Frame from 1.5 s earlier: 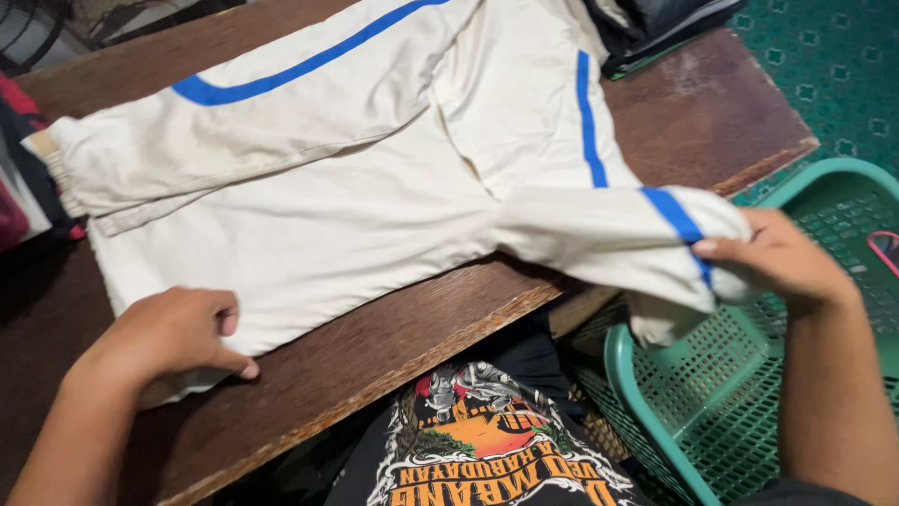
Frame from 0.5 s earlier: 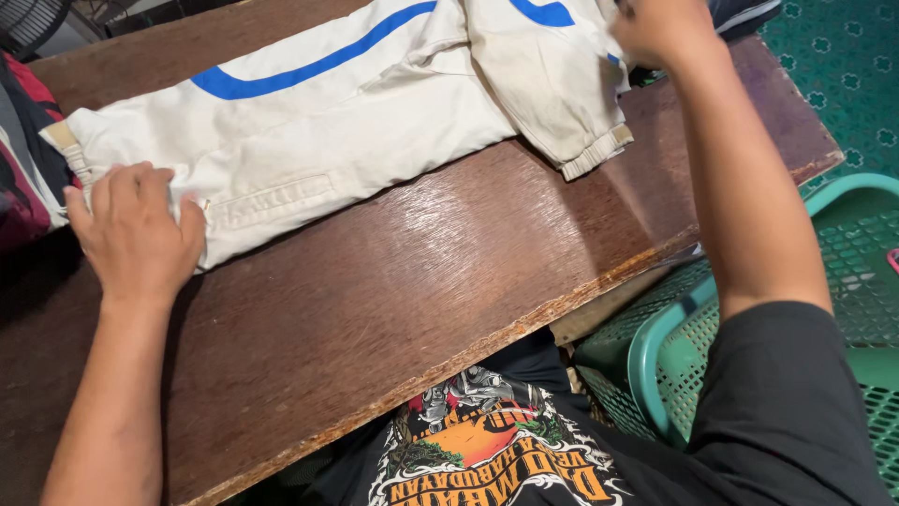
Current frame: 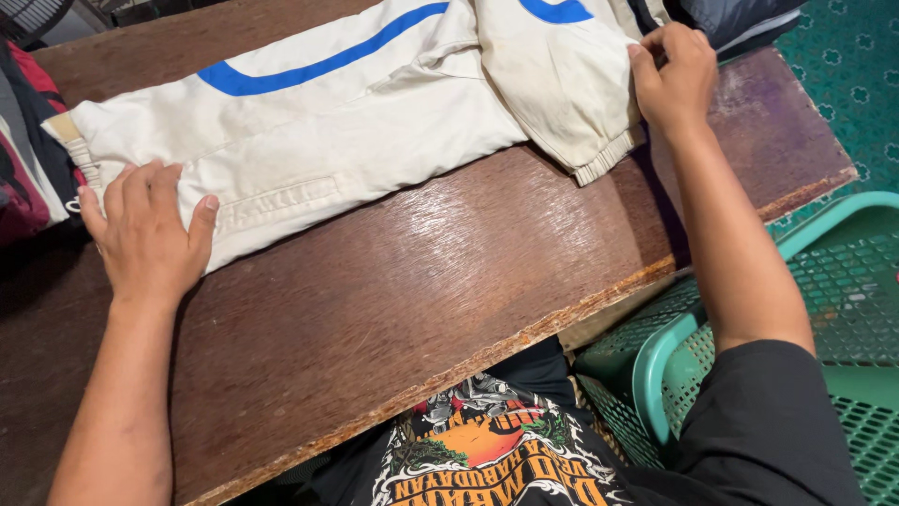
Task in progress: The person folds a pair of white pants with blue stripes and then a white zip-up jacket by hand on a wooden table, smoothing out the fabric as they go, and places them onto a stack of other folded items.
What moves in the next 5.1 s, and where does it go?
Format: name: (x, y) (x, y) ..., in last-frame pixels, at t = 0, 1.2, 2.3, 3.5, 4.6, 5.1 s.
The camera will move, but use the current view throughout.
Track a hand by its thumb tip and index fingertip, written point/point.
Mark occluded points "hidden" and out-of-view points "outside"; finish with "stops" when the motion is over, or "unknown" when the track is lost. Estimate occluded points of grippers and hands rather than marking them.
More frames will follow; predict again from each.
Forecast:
white jacket with blue stripes: (382, 115) (413, 175) (407, 161) stops
left hand: (208, 206)/(175, 183) (218, 340)/(211, 331) (388, 162)/(371, 167) (378, 164)/(365, 156) (460, 221)/(446, 131) (459, 227)/(447, 130)
right hand: (635, 50)/(648, 50) (662, 137)/(670, 137) (638, 92)/(637, 65) (636, 97)/(646, 94) (524, 101)/(530, 59) (569, 144)/(586, 75)

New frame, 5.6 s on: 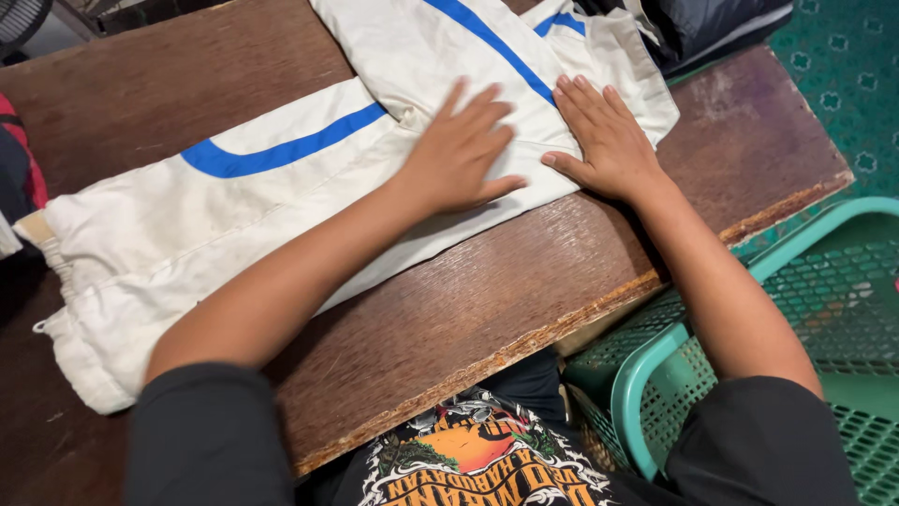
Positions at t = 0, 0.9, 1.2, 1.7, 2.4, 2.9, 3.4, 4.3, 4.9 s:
left hand: (521, 185)/(501, 132) (403, 276)/(396, 201) (331, 305)/(311, 232) (218, 351)/(177, 281) (315, 310)/(277, 238) (314, 311)/(277, 236) (318, 312)/(283, 237) (507, 223)/(511, 156) (412, 274)/(415, 209)
right hand: (543, 159)/(559, 90) (547, 163)/(556, 95) (548, 162)/(555, 94) (550, 165)/(555, 98) (351, 294)/(318, 219) (400, 266)/(378, 192) (546, 162)/(556, 103) (541, 164)/(554, 103) (536, 163)/(547, 103)

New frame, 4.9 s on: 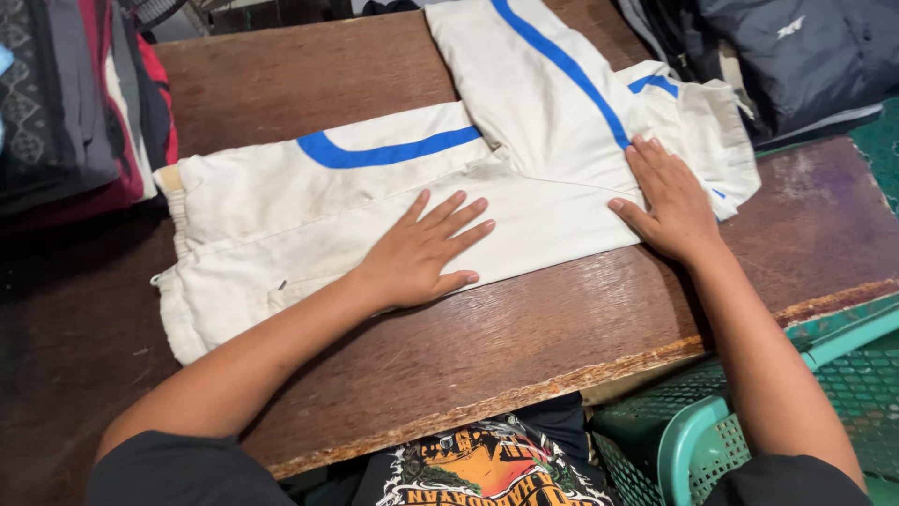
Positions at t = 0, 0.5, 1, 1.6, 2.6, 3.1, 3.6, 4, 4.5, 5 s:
left hand: (477, 280)/(491, 221) (353, 310)/(349, 239) (343, 320)/(315, 234) unknown
right hand: (611, 201)/(631, 148) (612, 204)/(627, 150) (479, 252)/(475, 185) (420, 298)/(417, 218) (600, 208)/(621, 154) (447, 258)/(442, 195) (535, 226)/(543, 164) (623, 200)/(646, 146) (622, 200)/(641, 147) (637, 183)/(647, 145)

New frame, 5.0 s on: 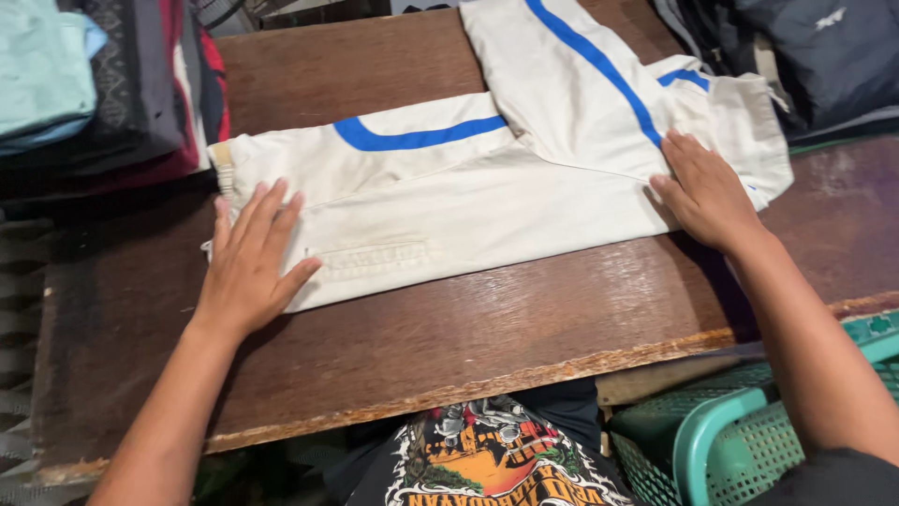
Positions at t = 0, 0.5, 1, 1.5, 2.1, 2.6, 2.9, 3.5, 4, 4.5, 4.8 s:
white jacket with blue stripes: (499, 180) (499, 180) (470, 197) (449, 199) (473, 186) (509, 171) (501, 178) (479, 188) (485, 183) (479, 181) (468, 188)
left hand: (323, 260)/(302, 194) (616, 137)/(637, 111) (584, 52)/(595, 45) (528, 16)/(527, 12) outside (301, 106)/(299, 96) (260, 106)/(258, 88) (233, 253)/(235, 235) (233, 302)/(238, 281) (242, 265)/(232, 267) (426, 221)/(419, 186)
right hand: (655, 175)/(668, 138) (680, 146)/(696, 136) (670, 152)/(695, 142) (667, 156)/(691, 144) (680, 156)/(699, 150) (692, 158)/(707, 153) (707, 167)/(710, 153) (728, 184)/(722, 178) (735, 204)/(727, 206) (716, 204)/(705, 204) (528, 196)/(524, 141)

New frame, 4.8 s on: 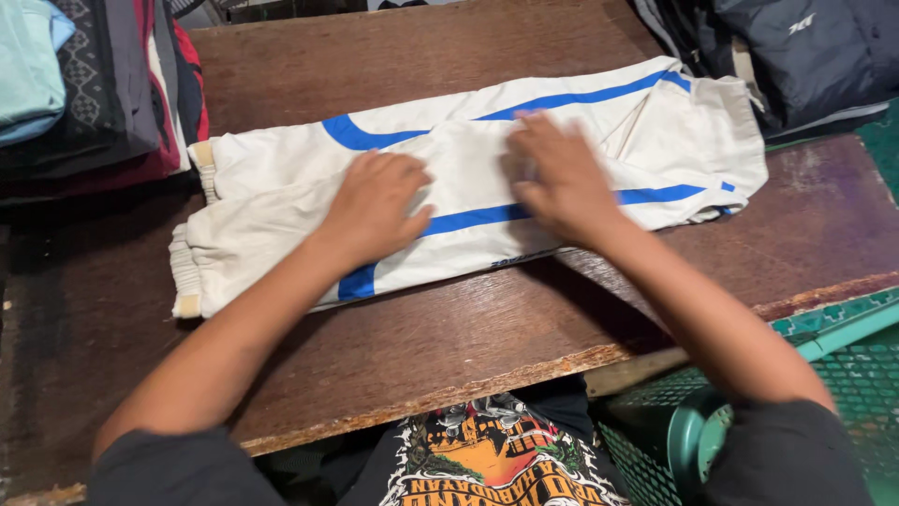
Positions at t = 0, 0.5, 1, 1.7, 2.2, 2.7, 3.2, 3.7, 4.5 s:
left hand: (426, 217)/(418, 182) (475, 258)/(444, 152) (474, 257)/(440, 150) (632, 241)/(610, 141) (531, 237)/(508, 148) (370, 249)/(325, 167) (350, 253)/(306, 178) (345, 254)/(301, 182) (403, 223)/(359, 138)
right hand: (526, 192)/(523, 137) (465, 210)/(473, 148) (622, 176)/(658, 128) (629, 174)/(666, 129) (626, 177)/(664, 129) (629, 178)/(664, 131) (473, 195)/(472, 129) (378, 251)/(371, 173) (510, 178)/(518, 114)

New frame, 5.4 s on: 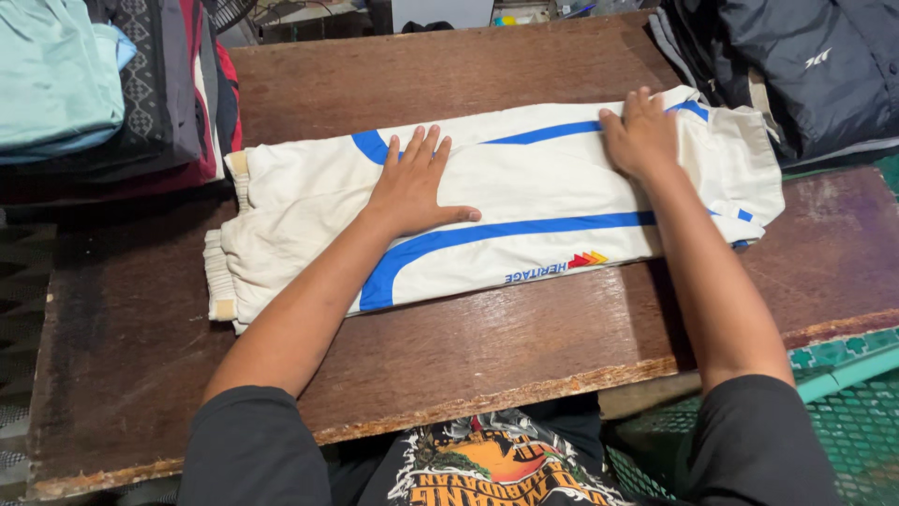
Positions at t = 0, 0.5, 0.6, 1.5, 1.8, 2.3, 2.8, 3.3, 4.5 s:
left hand: (478, 223)/(444, 140) (475, 218)/(443, 140) (464, 209)/(433, 139) (375, 175)/(357, 136) (364, 174)/(356, 135) (370, 176)/(356, 135) (460, 201)/(444, 150) (407, 196)/(377, 147) (420, 213)/(403, 157)
right hand: (597, 124)/(618, 96) (481, 173)/(493, 133) (482, 174)/(494, 134) (422, 181)/(425, 133) (378, 202)/(382, 145) (486, 169)/(506, 121) (465, 187)/(467, 142) (514, 163)/(522, 125) (444, 196)/(445, 144)

